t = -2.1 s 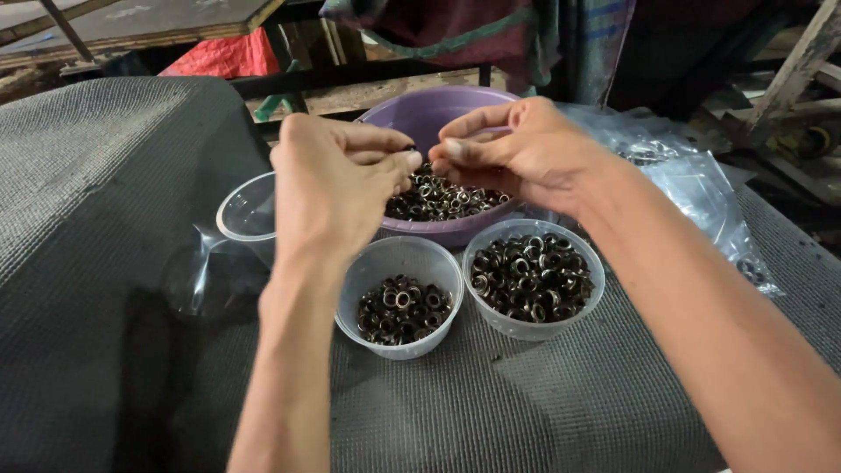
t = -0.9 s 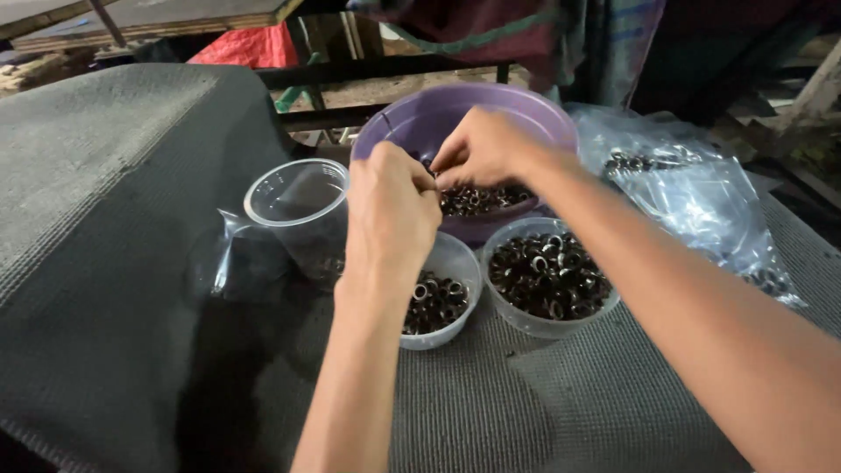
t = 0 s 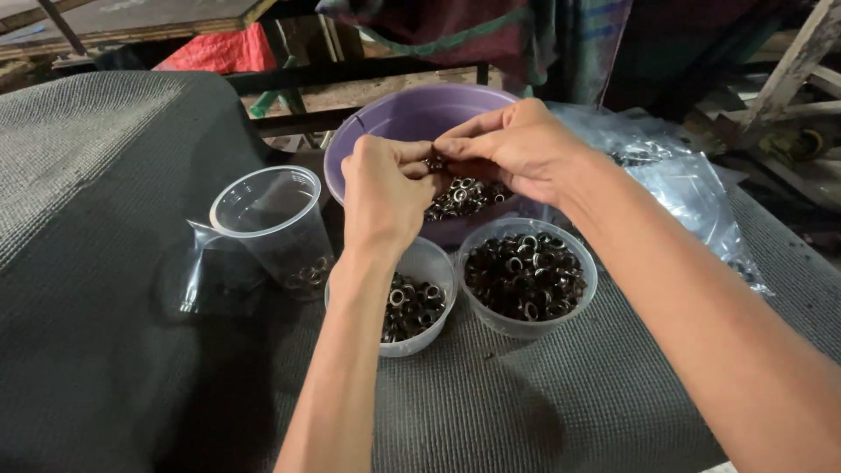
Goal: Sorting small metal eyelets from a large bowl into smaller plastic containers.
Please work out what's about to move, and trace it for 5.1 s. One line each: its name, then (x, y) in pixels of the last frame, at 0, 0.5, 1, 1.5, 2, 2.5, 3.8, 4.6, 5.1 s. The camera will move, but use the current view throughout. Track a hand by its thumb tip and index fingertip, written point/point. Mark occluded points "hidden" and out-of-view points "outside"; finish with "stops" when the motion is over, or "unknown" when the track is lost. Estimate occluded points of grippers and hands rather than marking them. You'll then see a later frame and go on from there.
small dark metal eyelet: hidden hidden hidden hidden hidden (427, 151) (432, 156) (436, 159) (381, 234)
left hand: (434, 182)/(437, 150) (428, 169)/(434, 148) (365, 128)/(390, 100) (359, 140)/(364, 118) (420, 196)/(411, 172) (431, 166)/(425, 145) (426, 155)/(426, 149) (447, 162)/(429, 162) (408, 245)/(390, 223)
right hand: (437, 145)/(442, 139) (455, 130)/(453, 131) (443, 157)/(442, 151) (436, 187)/(430, 176) (444, 191)/(436, 192) (439, 145)/(444, 140) (441, 157)/(436, 159) (443, 166)/(442, 165) (436, 172)/(437, 164)

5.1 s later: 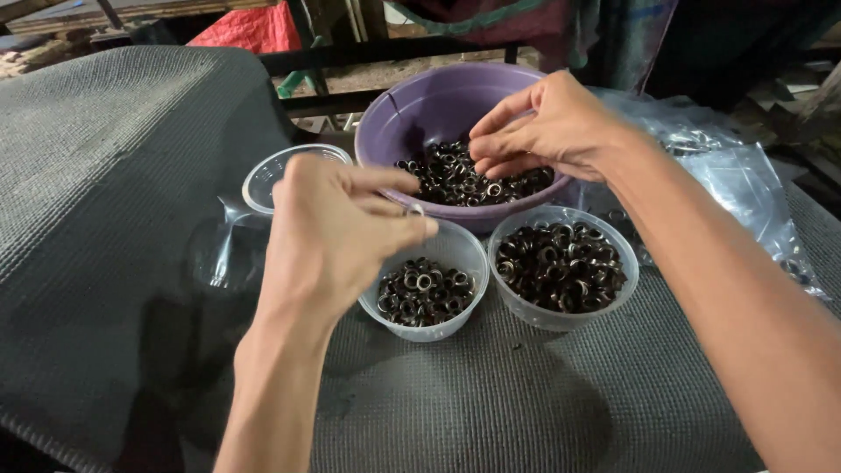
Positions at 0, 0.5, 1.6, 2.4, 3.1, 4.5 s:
left hand: (443, 224)/(425, 201) (411, 161)/(419, 178) (494, 152)/(483, 138) (457, 195)/(464, 168) (471, 149)/(462, 140) (472, 132)/(466, 115)
right hand: (470, 151)/(471, 144) (440, 165)/(433, 176) (486, 127)/(484, 120) (496, 191)/(485, 184) (489, 166)/(484, 158) (493, 126)/(485, 121)

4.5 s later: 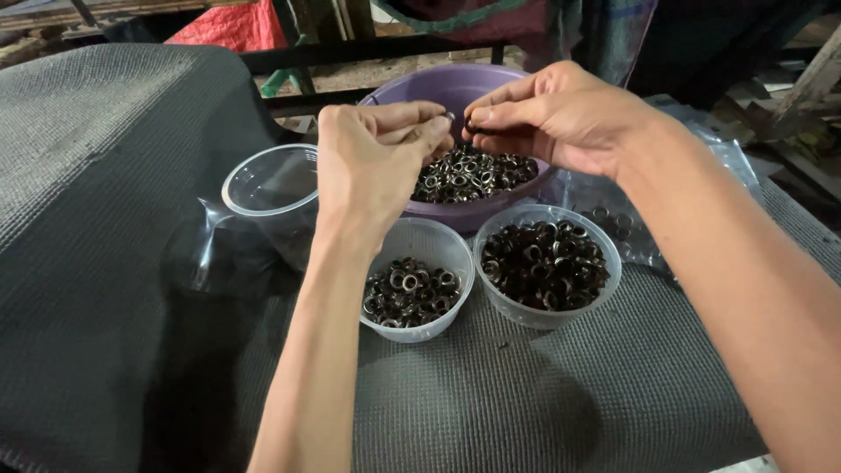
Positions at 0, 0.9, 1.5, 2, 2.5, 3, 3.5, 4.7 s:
small dark metal eyelet: (470, 126) (445, 143) (433, 170) (422, 194) (415, 197) (385, 196) (386, 194) hidden
left hand: (455, 129)/(449, 111) (444, 157)/(440, 140) (414, 191)/(441, 170) (405, 212)/(389, 178) (383, 205)/(381, 177) (375, 203)/(383, 178) (375, 208)/(383, 192) (419, 183)/(432, 187)
right hand: (476, 122)/(469, 118) (457, 147)/(442, 129) (434, 189)/(421, 153) (434, 206)/(417, 162) (421, 214)/(420, 180) (405, 215)/(392, 195) (409, 201)/(395, 189) (445, 177)/(444, 177)

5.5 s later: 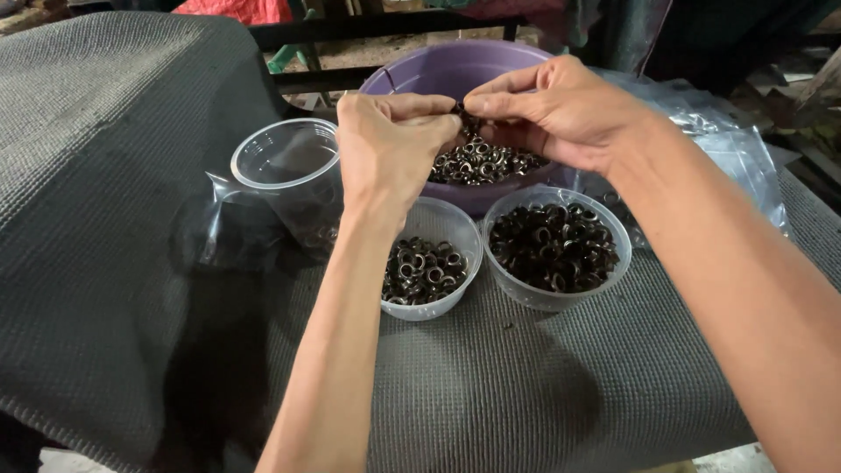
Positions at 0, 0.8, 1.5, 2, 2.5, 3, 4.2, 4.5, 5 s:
small dark metal eyelet: (460, 112) (466, 107) (469, 98) (448, 109) hidden hidden hidden hidden hidden
small dark metal eyelet: hidden hidden hidden hidden hidden hidden (460, 116) (476, 104) (486, 97)
left hand: (456, 122)/(456, 104) (457, 105)/(460, 95) (472, 99)/(462, 89) (452, 120)/(451, 109) (434, 221)/(421, 211) (412, 229)/(401, 225) (489, 149)/(457, 120) (481, 119)/(467, 100) (469, 108)/(462, 92)
right hand: (471, 108)/(466, 103) (479, 101)/(472, 98) (495, 90)/(490, 81) (482, 113)/(483, 107) (478, 125)/(474, 119) (437, 189)/(427, 173) (469, 123)/(465, 114) (487, 103)/(480, 90) (497, 96)/(487, 83)

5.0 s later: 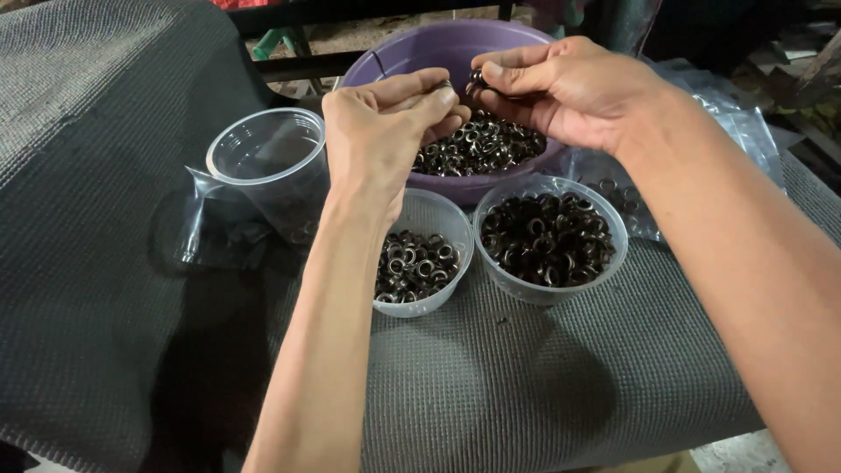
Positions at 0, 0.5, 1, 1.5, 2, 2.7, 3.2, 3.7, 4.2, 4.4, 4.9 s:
small dark metal eyelet: (476, 80) (482, 78) (482, 66) (484, 67) (482, 78) (457, 114) (459, 113) (474, 100) (487, 73) hidden hidden
small dark metal eyelet: (444, 85) (450, 89) (455, 92) (463, 93) hidden hidden hidden hidden hidden hidden hidden
left hand: (456, 93)/(449, 76) (475, 82)/(458, 63) (462, 88)/(455, 65) (483, 109)/(464, 69) (475, 94)/(470, 68) (480, 125)/(447, 83) (453, 126)/(442, 70) (456, 124)/(455, 85) (547, 196)/(539, 125) (537, 195)/(537, 157) (471, 150)/(475, 127)
right hand: (487, 79)/(476, 66) (491, 84)/(480, 60) (490, 71)/(485, 54) (492, 72)/(479, 57) (489, 76)/(480, 62) (462, 119)/(452, 121) (459, 102)/(458, 113) (473, 95)/(470, 107) (487, 68)/(482, 81) (408, 41)/(413, 56) (457, 144)/(443, 141)

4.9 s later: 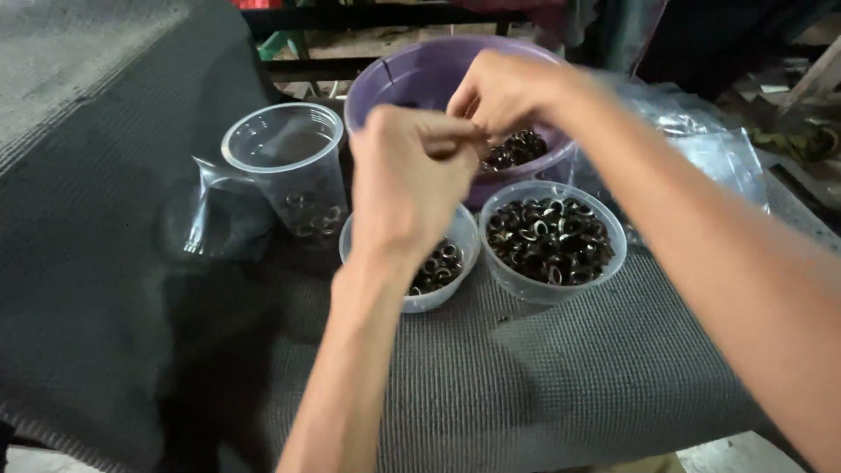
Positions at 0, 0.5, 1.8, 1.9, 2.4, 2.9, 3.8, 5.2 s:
clump of dark metal eyelets: hidden hidden (326, 93) (336, 74) (484, 80) (490, 87) (484, 91) (463, 79)
left hand: (485, 149)/(490, 127) (443, 144)/(445, 144) (446, 127)/(440, 147) (437, 114)/(438, 153) (481, 66)/(481, 73) (486, 80)/(481, 80) (317, 84)/(330, 91) (456, 85)/(456, 67)
right hand: (464, 147)/(450, 144) (465, 138)/(449, 159) (310, 70)/(315, 75) (331, 58)/(331, 68) (484, 75)/(472, 75) (490, 81)/(479, 78) (484, 80)/(481, 81) (472, 76)/(462, 77)

